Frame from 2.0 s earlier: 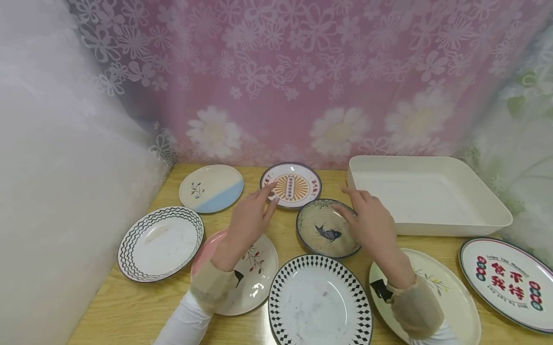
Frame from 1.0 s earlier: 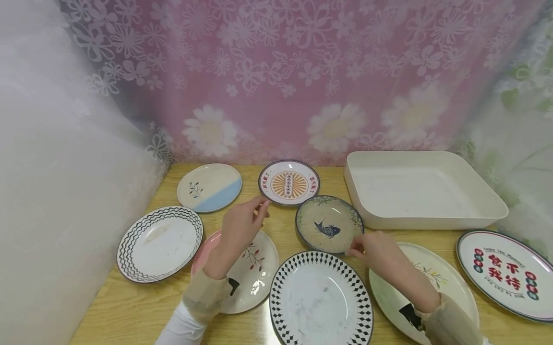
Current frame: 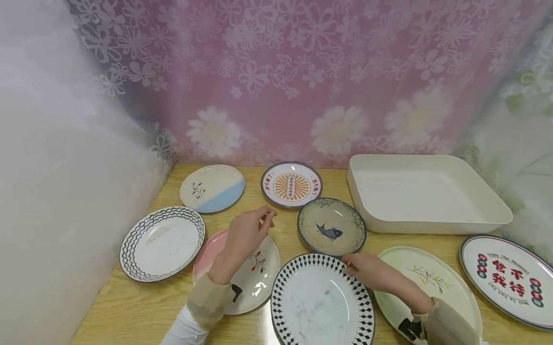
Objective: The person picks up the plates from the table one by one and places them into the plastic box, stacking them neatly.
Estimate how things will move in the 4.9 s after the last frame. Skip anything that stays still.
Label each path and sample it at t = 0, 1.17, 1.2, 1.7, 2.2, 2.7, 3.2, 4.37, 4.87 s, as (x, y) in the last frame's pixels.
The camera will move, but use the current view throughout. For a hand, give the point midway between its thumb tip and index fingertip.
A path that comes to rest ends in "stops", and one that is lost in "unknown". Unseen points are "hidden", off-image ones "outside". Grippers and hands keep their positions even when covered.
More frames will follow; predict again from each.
white plate with black diamond rim: (322, 304) (330, 294) (330, 293) (332, 254) (329, 250) (340, 224) (382, 178) hidden (394, 190)
left hand: (281, 214) (285, 222) (286, 222) (294, 230) (296, 233) (304, 214) (346, 177) unknown
right hand: (347, 270) (359, 253) (360, 251) (370, 225) (367, 231) (386, 208) (406, 215) (418, 230) (416, 230)

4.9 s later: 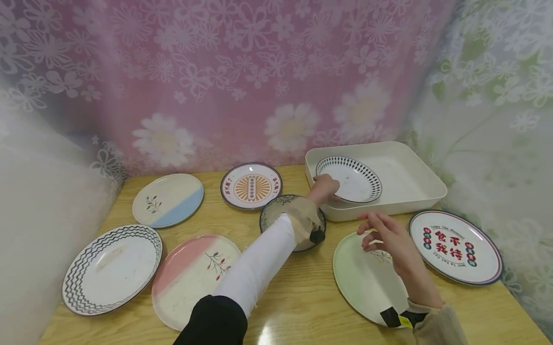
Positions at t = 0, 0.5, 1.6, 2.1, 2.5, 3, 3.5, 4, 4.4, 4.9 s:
pink and cream plate: (199, 282) (199, 282) (199, 282) (199, 282) (199, 282) (199, 282) (196, 281) (196, 281) (202, 280) (209, 275)
left hand: (334, 182) (341, 189) (317, 169) (268, 169) (226, 181) (205, 221) (203, 236) (203, 234) stops
right hand: (368, 215) (368, 218) (350, 217) (329, 220) (316, 222) (309, 228) (298, 241) (296, 246) (293, 248) (289, 249)

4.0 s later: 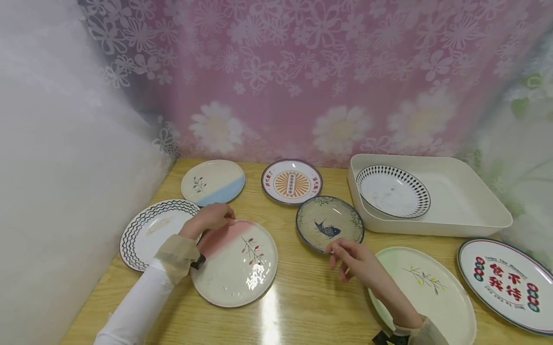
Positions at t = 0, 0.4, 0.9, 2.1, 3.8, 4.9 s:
pink and cream plate: (234, 264) (240, 264) (248, 260) (297, 246) (370, 196) (405, 186)
left hand: (242, 221) (243, 221) (244, 218) (266, 219) (282, 222) (274, 227)
right hand: (333, 248) (330, 249) (326, 250) (340, 242) (414, 210) (439, 200)

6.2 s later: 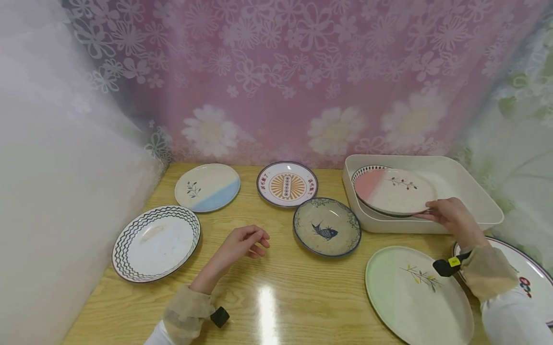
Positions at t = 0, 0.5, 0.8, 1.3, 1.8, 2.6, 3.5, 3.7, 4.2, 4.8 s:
white plate with wavy black rim: (156, 243) (156, 243) (156, 243) (156, 243) (156, 243) (156, 243) (157, 243) (157, 243) (179, 234) (207, 222)
left hand: (272, 236) (273, 236) (271, 238) (270, 236) (259, 232) (179, 212) (129, 254) (129, 254) unknown
right hand: (428, 205) (438, 198) (433, 200) unknown

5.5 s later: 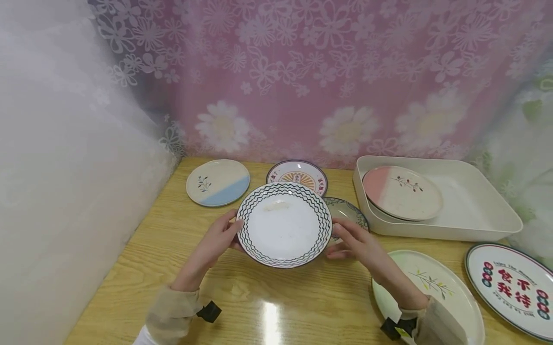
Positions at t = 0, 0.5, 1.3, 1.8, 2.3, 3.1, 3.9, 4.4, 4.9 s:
white plate with wavy black rim: (284, 225) (298, 237) (312, 241) (328, 223) (389, 175) (408, 185) stops
left hand: (252, 216) (267, 225) (280, 230) (284, 221) (279, 229) (278, 233) stops
right hand: (336, 223) (340, 237) (356, 237) (375, 222) (429, 192) (439, 200) (437, 204) (432, 203) (446, 200)

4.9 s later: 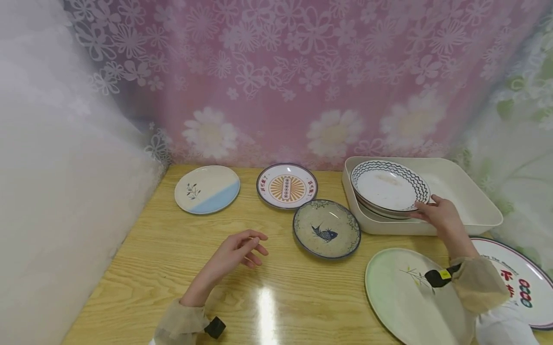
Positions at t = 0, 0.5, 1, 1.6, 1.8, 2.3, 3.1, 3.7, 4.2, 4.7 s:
blue and cream plate: (207, 189) (207, 189) (207, 189) (207, 189) (207, 189) (207, 190) (206, 190) (205, 189) (212, 184) (267, 197)
left hand: (269, 239) (268, 238) (249, 218) (197, 189) (183, 193) (184, 203) (181, 201) (180, 196) (186, 190) (232, 193)
right hand: (431, 197) (423, 197) (396, 201) (360, 221) (355, 225) (345, 238) (336, 248) (337, 251) (334, 243) (329, 221)

